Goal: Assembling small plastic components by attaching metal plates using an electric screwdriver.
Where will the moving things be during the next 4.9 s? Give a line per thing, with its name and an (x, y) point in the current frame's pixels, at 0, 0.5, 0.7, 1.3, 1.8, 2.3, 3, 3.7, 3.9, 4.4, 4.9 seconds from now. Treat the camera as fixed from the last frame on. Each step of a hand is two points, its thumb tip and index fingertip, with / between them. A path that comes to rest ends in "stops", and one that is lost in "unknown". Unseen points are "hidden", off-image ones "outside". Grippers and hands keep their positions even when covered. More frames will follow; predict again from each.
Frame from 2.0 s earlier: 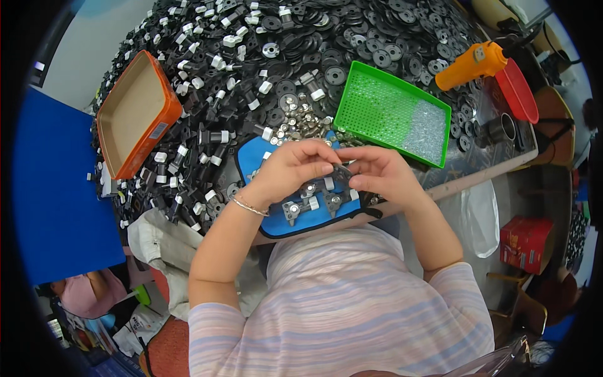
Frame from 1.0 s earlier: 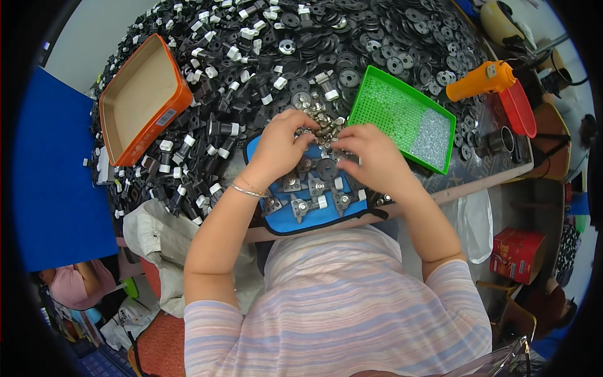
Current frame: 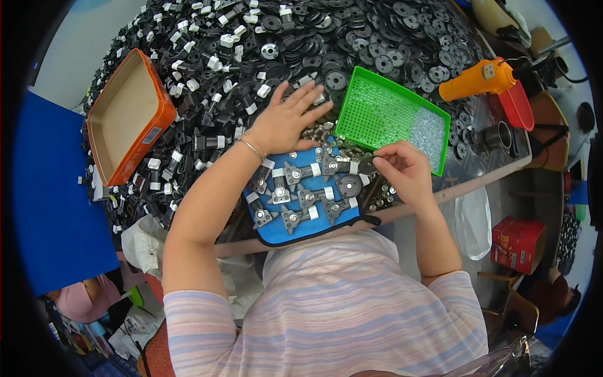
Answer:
black plastic disc: (367, 165) (370, 169) (366, 170) (330, 165) stops
black plastic disc: (286, 105) (286, 105) (286, 105) (286, 105) (286, 105) (286, 105) (287, 93) (276, 112) (306, 137) (320, 173) (336, 198)
left hand: (315, 144)/(329, 103) (322, 183)/(332, 156) (322, 186)/(329, 158) (324, 183)/(330, 142) (325, 182)/(331, 138) (327, 183)/(329, 139) (285, 98)/(284, 94) (276, 113)/(278, 105) (294, 129)/(292, 115) (313, 158)/(313, 141) (328, 190)/(332, 145)
right hand: (375, 161)/(377, 155) (378, 165)/(379, 159) (374, 167)/(375, 159) (339, 163)/(343, 151) (336, 179)/(336, 152) (337, 178)/(333, 151) (350, 177)/(350, 150) (326, 165)/(324, 139) (326, 165)/(324, 130) (323, 188)/(321, 154) (338, 217)/(332, 182)

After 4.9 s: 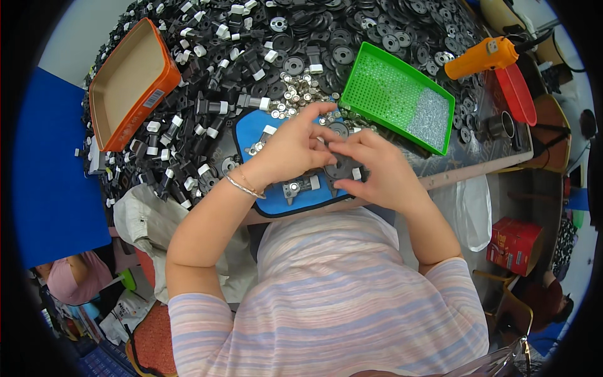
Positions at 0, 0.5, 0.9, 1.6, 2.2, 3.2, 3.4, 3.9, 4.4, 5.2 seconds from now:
black plastic disc: (340, 166) (339, 178) stops
black plastic disc: (294, 66) (294, 66) (294, 66) (294, 69) (300, 141) (303, 141) (307, 133) stops
black plastic disc: hidden hidden hidden hidden hidden hidden (278, 87) (270, 79) (272, 104) (316, 165)
left hand: (332, 159)/(337, 115) (318, 149)/(318, 116) (306, 138)/(306, 114) (287, 69)/(293, 58) (295, 131)/(295, 114) (268, 114)/(265, 102) (277, 99)/(276, 89) (264, 79)/(261, 75) (267, 103)/(268, 98) (305, 157)/(305, 126)
right hand: (340, 188)/(336, 150) (338, 198)/(341, 170) (341, 197)/(339, 169) (356, 186)/(356, 151) (305, 156)/(299, 122) (301, 155)/(303, 129) (303, 148)/(304, 125) (299, 139)/(300, 106) (288, 130)/(279, 83) (319, 180)/(313, 151)

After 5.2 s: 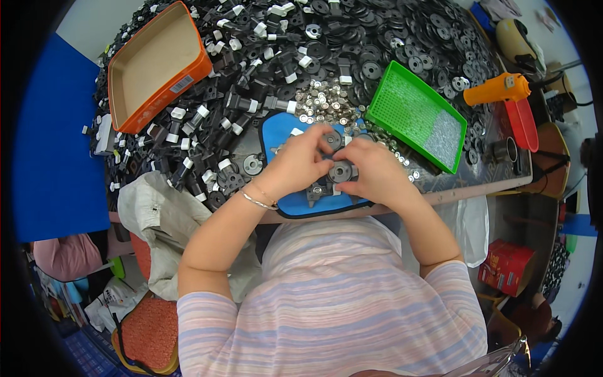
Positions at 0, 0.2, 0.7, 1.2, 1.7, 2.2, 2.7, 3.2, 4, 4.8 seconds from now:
orange electric screwdriver: (497, 90) (497, 90) (497, 90) (497, 90) (497, 90) (496, 92) (485, 104) (479, 107) (486, 127) (439, 117)
left hand: (329, 163)/(331, 133) (320, 149)/(314, 121) (316, 145)/(311, 125) (316, 149)/(311, 129) (337, 160)/(336, 138) (353, 155)/(360, 133) (352, 158)/(359, 136) (352, 159)/(361, 136) (353, 158)/(363, 136) (356, 161)/(367, 139)
right hand: (340, 186)/(337, 157) (336, 191)/(336, 161) (337, 184)/(335, 158) (341, 185)/(336, 160) (499, 100)/(536, 110) (502, 81)/(506, 69) (462, 90)/(471, 81) (454, 94)/(461, 85) (467, 123)/(463, 102) (397, 121)/(407, 100)

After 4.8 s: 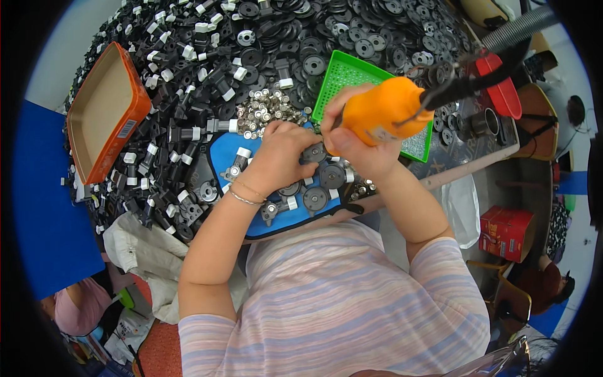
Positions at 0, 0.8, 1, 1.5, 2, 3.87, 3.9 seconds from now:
orange electric screwdriver: (382, 113) (437, 104) (436, 105) (436, 104) (403, 119) (416, 126) (408, 126)
right hand: (328, 130)/(338, 101) (403, 103)/(407, 83) (403, 104)/(407, 84) (411, 104)/(412, 86) (352, 131)/(356, 101) (371, 138)/(365, 103) (362, 141)/(360, 105)

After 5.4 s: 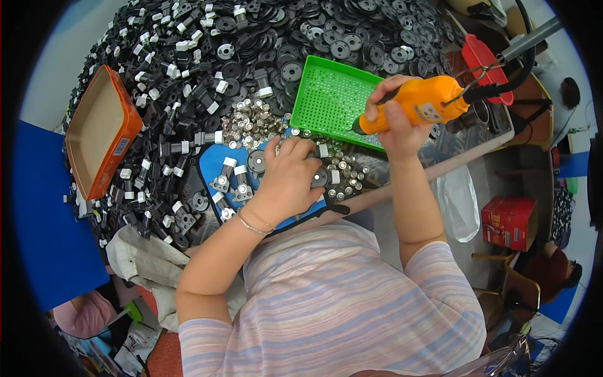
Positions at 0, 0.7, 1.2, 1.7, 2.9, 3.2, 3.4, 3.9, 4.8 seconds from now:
orange electric screwdriver: (416, 104) (417, 149) (401, 151) (387, 157) (417, 101) (439, 120) (408, 152) (387, 146) (428, 106)
right hand: (382, 104)/(387, 85) (378, 165)/(377, 131) (355, 169)/(359, 134) (337, 182)/(340, 147) (386, 101)/(389, 82) (421, 124)/(413, 93) (376, 174)/(366, 131) (338, 166)/(344, 132) (403, 107)/(404, 85)

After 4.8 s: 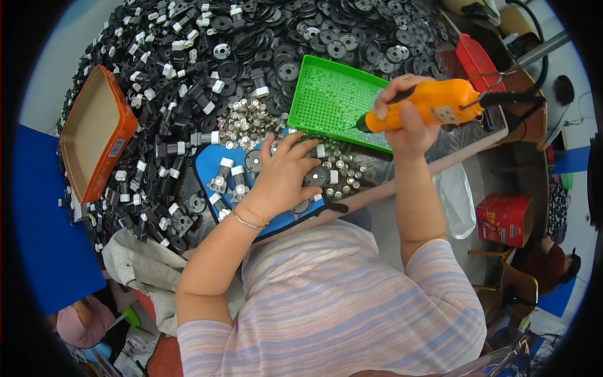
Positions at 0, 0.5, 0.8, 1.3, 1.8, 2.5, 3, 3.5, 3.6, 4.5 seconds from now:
orange electric screwdriver: (426, 104) (419, 101) (418, 100) (407, 148) (378, 156) (419, 158) (416, 168) (423, 174) (423, 175) (385, 164)
left hand: (314, 192)/(317, 166) (315, 191)/(317, 166) (315, 192)/(317, 165) (315, 192)/(319, 167) (320, 187)/(325, 165) (311, 182)/(306, 178) (309, 183)/(304, 181) (310, 182)/(306, 180) (309, 182)/(306, 179) (317, 191)/(317, 162)
right hand: (401, 105)/(402, 83) (385, 98)/(395, 80) (390, 100)/(392, 81) (375, 169)/(364, 131) (331, 189)/(328, 151) (401, 180)/(382, 136) (395, 194)/(378, 145) unknown

